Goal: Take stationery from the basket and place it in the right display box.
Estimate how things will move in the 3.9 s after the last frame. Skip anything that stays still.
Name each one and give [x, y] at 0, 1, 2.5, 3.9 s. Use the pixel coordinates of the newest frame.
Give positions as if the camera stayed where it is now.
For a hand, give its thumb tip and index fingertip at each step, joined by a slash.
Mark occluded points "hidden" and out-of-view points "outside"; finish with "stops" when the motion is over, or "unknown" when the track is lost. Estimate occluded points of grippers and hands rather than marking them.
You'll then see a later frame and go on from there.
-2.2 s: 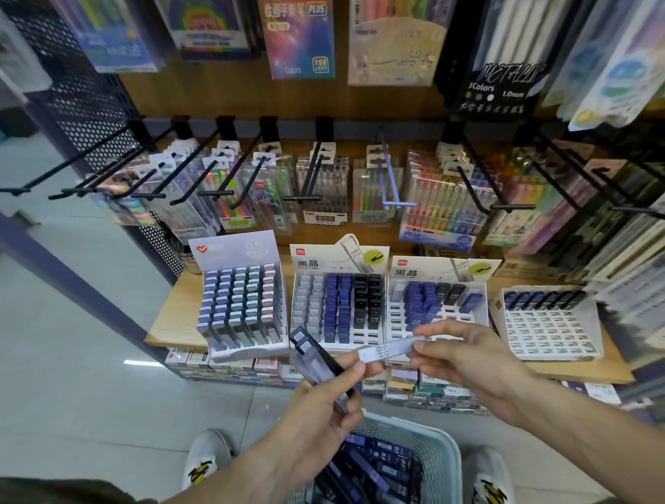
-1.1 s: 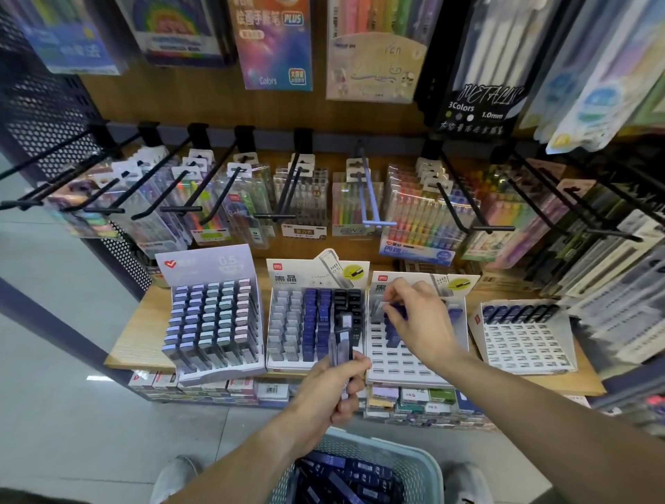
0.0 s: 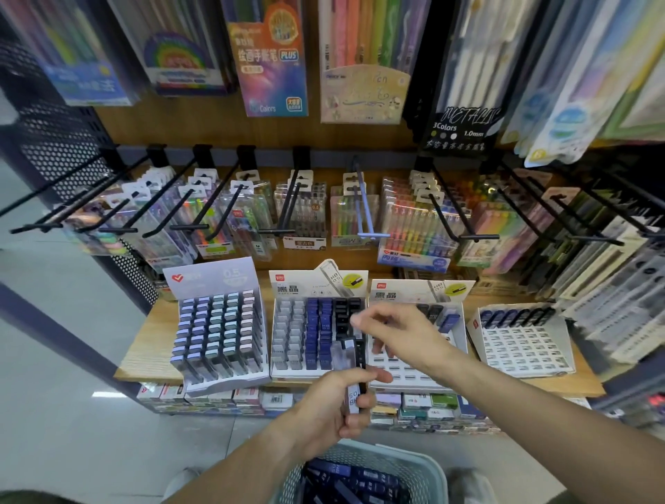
black pencil lead case: [359, 358] [359, 331] [339, 346] hidden
black pencil lead case: hidden [322, 326] [315, 364] [358, 348]
translucent grey pencil lead case: hidden hidden [302, 372] [325, 374]
translucent grey pencil lead case: [345, 366] [308, 350] [295, 374] [309, 367]
left hand: [379, 377]/[388, 383] [348, 338]/[352, 350] [327, 375]/[326, 390] [330, 384]/[346, 383]
right hand: [352, 321]/[353, 326] [374, 321]/[371, 305] [339, 332]/[335, 328] [366, 351]/[359, 342]

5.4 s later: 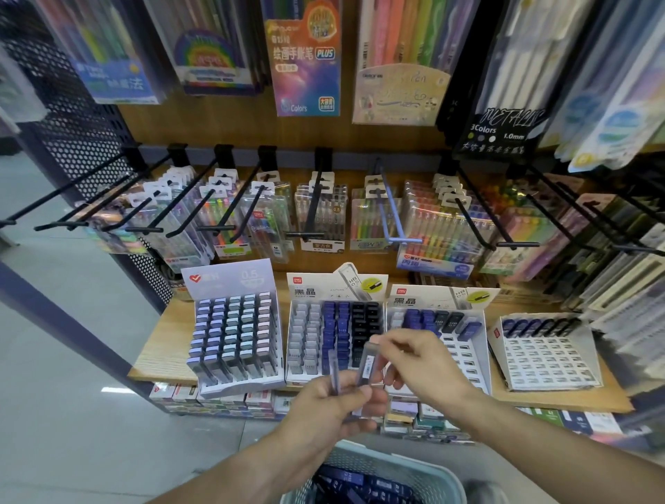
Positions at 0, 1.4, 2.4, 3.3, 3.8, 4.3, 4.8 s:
translucent grey pencil lead case: [366, 374] [420, 412] [399, 333] hidden hidden hidden hidden
translucent grey pencil lead case: [335, 376] [386, 375] [359, 361] [376, 361] [393, 354] [401, 340] [399, 344]
left hand: [368, 394]/[376, 387] [414, 388]/[427, 404] [353, 359]/[385, 366] [380, 370]/[386, 351] [393, 365]/[391, 337] [365, 402]/[381, 341] [361, 399]/[376, 344]
right hand: [373, 338]/[367, 353] [413, 383]/[415, 364] [406, 336]/[400, 328] [394, 369]/[391, 369] [400, 339]/[402, 324] [409, 342]/[404, 331] [405, 335]/[400, 332]

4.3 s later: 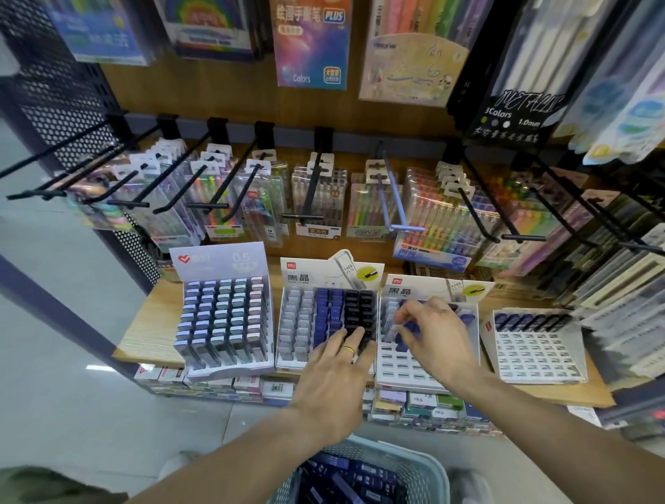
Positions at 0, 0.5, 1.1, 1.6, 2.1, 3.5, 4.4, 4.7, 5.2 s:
translucent grey pencil lead case: hidden hidden hidden hidden hidden hidden outside outside [354, 483]
left hand: [354, 389]/[373, 329] [350, 386]/[367, 332] [331, 477]/[348, 441] outside/[327, 497] outside/[338, 450] outside outside/[327, 498] [349, 496]/[351, 495] [357, 459]/[372, 471]
right hand: [400, 331]/[396, 320] [397, 324]/[392, 321] [396, 467]/[390, 451] outside outside/[373, 471] outside outside [350, 501]/[357, 486] [357, 471]/[359, 446]

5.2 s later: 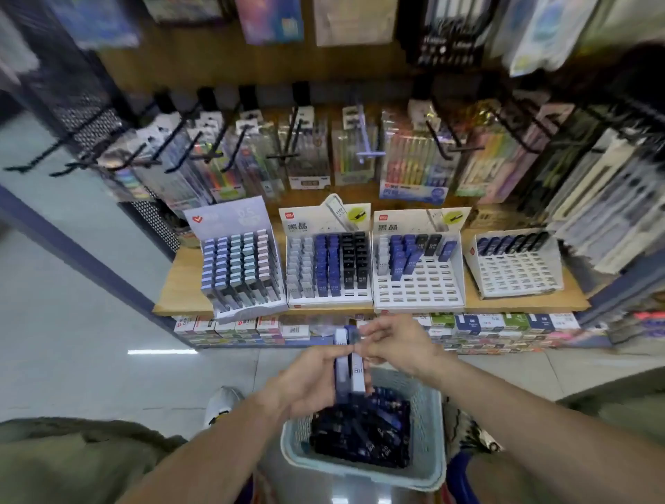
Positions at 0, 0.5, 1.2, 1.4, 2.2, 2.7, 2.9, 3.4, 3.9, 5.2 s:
translucent grey pencil lead case: [356, 364] [360, 247] [377, 269] [378, 272] [369, 256] [398, 237] [400, 246] [383, 253] [381, 258] hidden
black pencil lead case: hidden hidden hidden hidden [364, 270] [353, 266] [349, 268] [356, 269] [356, 268] [441, 228]
translucent grey pencil lead case: [342, 364] [340, 251] [358, 267] [360, 277] [352, 273] [341, 271] [339, 278] [344, 279] [342, 282] [375, 283]
left hand: [356, 345]/[372, 357] [360, 232]/[381, 229] [381, 251]/[394, 255] [385, 265]/[402, 278] [372, 260]/[374, 264] [358, 258]/[361, 258] [355, 266]/[359, 267] [361, 268]/[359, 266] [362, 270]/[356, 270] [383, 272]/[390, 273]
right hand: [357, 354]/[359, 338] [352, 308]/[331, 167] [351, 311]/[325, 217] [354, 287]/[349, 213] [375, 272]/[388, 270] [408, 230]/[402, 223] [402, 245]/[400, 233] [385, 258]/[383, 252] [393, 259]/[385, 252] [450, 225]/[452, 216]

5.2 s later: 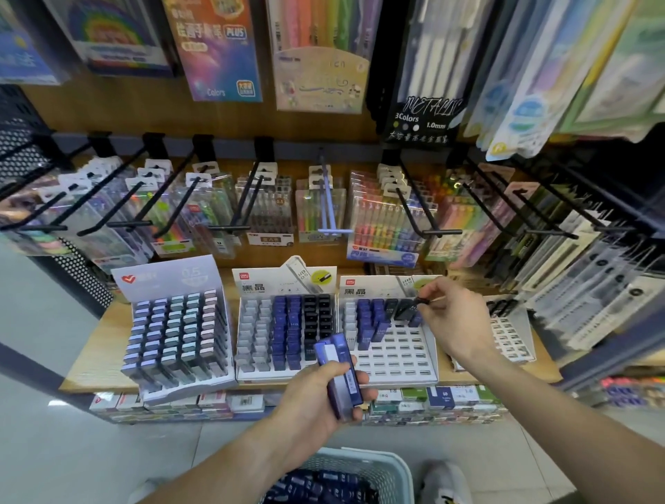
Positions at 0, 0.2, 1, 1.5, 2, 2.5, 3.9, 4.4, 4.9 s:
black pencil lead case: [412, 311] [404, 313] [395, 308] hidden hidden hidden hidden hidden hidden
blue pencil lead case: [348, 369] [351, 368] [350, 369] [362, 368] [363, 359] [368, 345] hidden hidden hidden
translucent grey pencil lead case: [339, 379] [342, 380] [341, 378] [340, 379] [343, 374] [330, 375] [347, 375] [362, 336] [349, 344]
blue pencil lead case: hidden hidden [326, 385] [327, 390] [328, 385] [315, 388] [328, 388] [311, 385] [317, 384]
blue pencil lead case: hidden hidden hidden hidden hidden [318, 361] [324, 376] [307, 385] [306, 384]
left hand: [348, 367]/[356, 367] [354, 366]/[359, 365] [357, 366]/[362, 367] [357, 362]/[369, 364] [360, 358]/[368, 361] [351, 362]/[353, 357] [356, 368]/[361, 363] [323, 368]/[339, 377] [316, 371]/[336, 366]
right hand: [421, 307]/[422, 300] [412, 315]/[411, 308] [402, 295]/[392, 289] [365, 338]/[359, 329] [364, 336]/[362, 320] [375, 326]/[384, 310] [347, 349]/[348, 333] [368, 327]/[364, 322] [354, 338]/[348, 334]

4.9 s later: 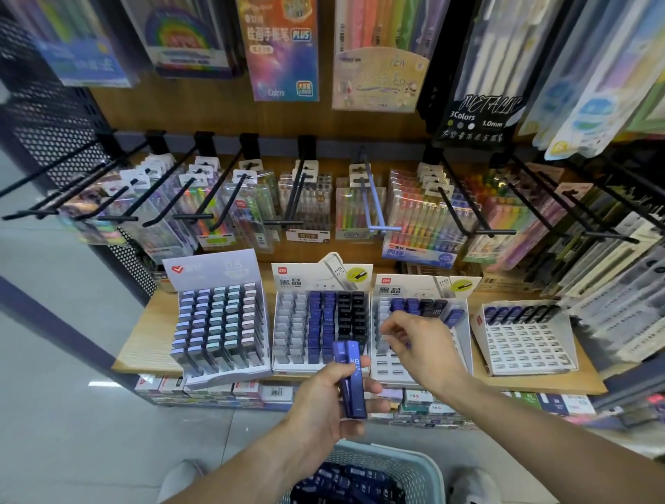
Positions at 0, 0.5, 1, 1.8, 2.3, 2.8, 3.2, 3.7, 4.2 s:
blue pencil lead case: [354, 379] [357, 381] [358, 379] [356, 377] [375, 376] [412, 336] [396, 345] hidden hidden
blue pencil lead case: [343, 378] [343, 382] [344, 382] [341, 381] [358, 378] [357, 378] [354, 377] [366, 372] [428, 333]
left hand: [353, 366]/[373, 363] [355, 377]/[374, 374] [359, 381]/[368, 371] [358, 383]/[368, 372] [379, 377]/[386, 369] [350, 370]/[380, 375] [358, 373]/[369, 372] [374, 386]/[372, 369] [386, 381]/[394, 347]
right hand: [388, 337]/[383, 332] [394, 329]/[388, 325] [380, 336]/[377, 332] [389, 339]/[381, 337] [375, 358]/[371, 341] [416, 332]/[415, 324] [402, 343]/[399, 334] [377, 339]/[372, 331] [433, 327]/[437, 318]

